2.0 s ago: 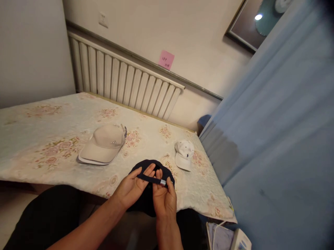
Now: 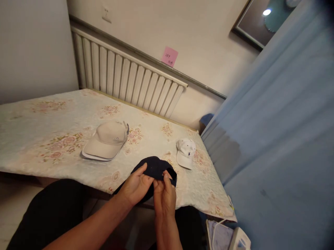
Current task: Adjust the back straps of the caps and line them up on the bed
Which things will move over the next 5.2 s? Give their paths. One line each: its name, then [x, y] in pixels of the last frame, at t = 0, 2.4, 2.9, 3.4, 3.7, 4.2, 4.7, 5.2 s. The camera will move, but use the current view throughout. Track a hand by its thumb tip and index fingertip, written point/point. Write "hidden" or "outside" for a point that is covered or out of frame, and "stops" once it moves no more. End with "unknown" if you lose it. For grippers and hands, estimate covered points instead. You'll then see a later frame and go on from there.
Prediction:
navy baseball cap: [153, 174] hidden [133, 167] [147, 175] [148, 179] [149, 179] [158, 172] [166, 149]
right hand: [166, 173]/[163, 168] [143, 185]/[134, 186] [138, 189]/[149, 174] [159, 197]/[156, 186] [160, 200]/[157, 188] [161, 202]/[159, 191] [169, 190]/[168, 181] [173, 162]/[174, 157]

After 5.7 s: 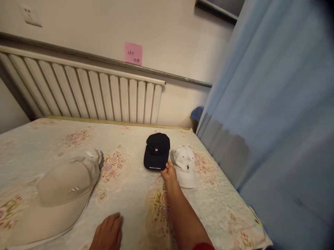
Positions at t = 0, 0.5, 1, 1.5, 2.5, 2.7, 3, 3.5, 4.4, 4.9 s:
navy baseball cap: [157, 151] [159, 157] [160, 159] [159, 159] [159, 163] [159, 163] [159, 164] [159, 164] [151, 178] [151, 178]
left hand: [119, 230]/[123, 219] [119, 228]/[124, 219] [120, 228]/[124, 219] [119, 227]/[124, 218] [120, 227]/[124, 219] [120, 227]/[124, 219] [120, 227]/[123, 219] [119, 227]/[123, 220] [111, 235]/[115, 233] [42, 242]/[42, 244]
right hand: [165, 164]/[166, 158] [168, 168]/[169, 167] [168, 175]/[168, 174] [163, 174]/[162, 174] [163, 178]/[162, 177] [163, 178]/[162, 178] [163, 178]/[162, 179] [163, 179]/[162, 179] [146, 232]/[141, 230] [145, 234]/[139, 229]

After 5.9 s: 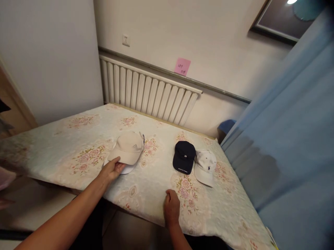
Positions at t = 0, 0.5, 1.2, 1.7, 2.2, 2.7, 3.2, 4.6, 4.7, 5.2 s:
beige baseball cap: [128, 148] [138, 139] [155, 170] [165, 186] [163, 206] [163, 208] [162, 213] [162, 189] stops
left hand: [121, 159]/[120, 155] [130, 155]/[129, 147] [147, 191]/[144, 178] [144, 209]/[148, 192] [144, 195]/[150, 186] [143, 197]/[150, 183] [146, 193]/[152, 184] [154, 187]/[151, 188] [155, 187]/[152, 189] [159, 188]/[156, 190]
right hand: [170, 195]/[166, 192] [170, 195]/[166, 192] [173, 188]/[169, 188] [184, 187]/[181, 183] [184, 197]/[183, 187] [186, 199]/[184, 187] [191, 199]/[188, 195] [182, 192]/[175, 186] [179, 193]/[173, 187] [174, 190]/[173, 190]

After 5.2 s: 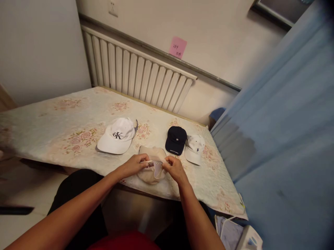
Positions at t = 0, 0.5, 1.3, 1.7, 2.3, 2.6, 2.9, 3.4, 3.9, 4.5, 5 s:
beige baseball cap: [152, 167] [152, 167] [154, 166] [155, 165] [155, 166] [154, 166] [152, 166] [143, 161] [141, 162] [143, 163] [146, 163]
left hand: [150, 164]/[148, 166] [152, 164]/[153, 164] [154, 168]/[155, 163] [153, 167]/[154, 163] [153, 168]/[156, 165] [152, 168]/[156, 164] [147, 164]/[150, 159] [134, 156]/[137, 151] [135, 158]/[138, 152] [139, 160]/[140, 155] [142, 159]/[145, 155]
right hand: [164, 165]/[163, 165] [156, 168]/[156, 163] [156, 167]/[155, 161] [156, 166]/[153, 161] [156, 164]/[154, 164] [156, 164]/[155, 164] [157, 163]/[155, 163] [151, 166]/[149, 162] [150, 159]/[148, 162] [149, 161]/[148, 165] [151, 164]/[150, 168]

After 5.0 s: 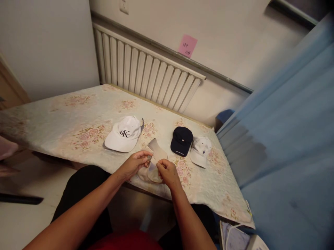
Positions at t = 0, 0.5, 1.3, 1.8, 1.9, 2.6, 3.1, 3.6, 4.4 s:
left hand: [149, 159]/[152, 155] [150, 160]/[153, 157] [151, 164]/[155, 159] [153, 165]/[155, 161] [153, 165]/[154, 161] [152, 162]/[152, 160] [148, 155]/[145, 159] [149, 154]/[145, 156] [150, 152]/[147, 155]
right hand: [158, 164]/[157, 169] [159, 164]/[158, 169] [158, 164]/[159, 169] [155, 164]/[156, 168] [156, 165]/[156, 168] [155, 172]/[154, 172] [156, 173]/[155, 176] [157, 176]/[155, 174] [156, 174]/[154, 170]

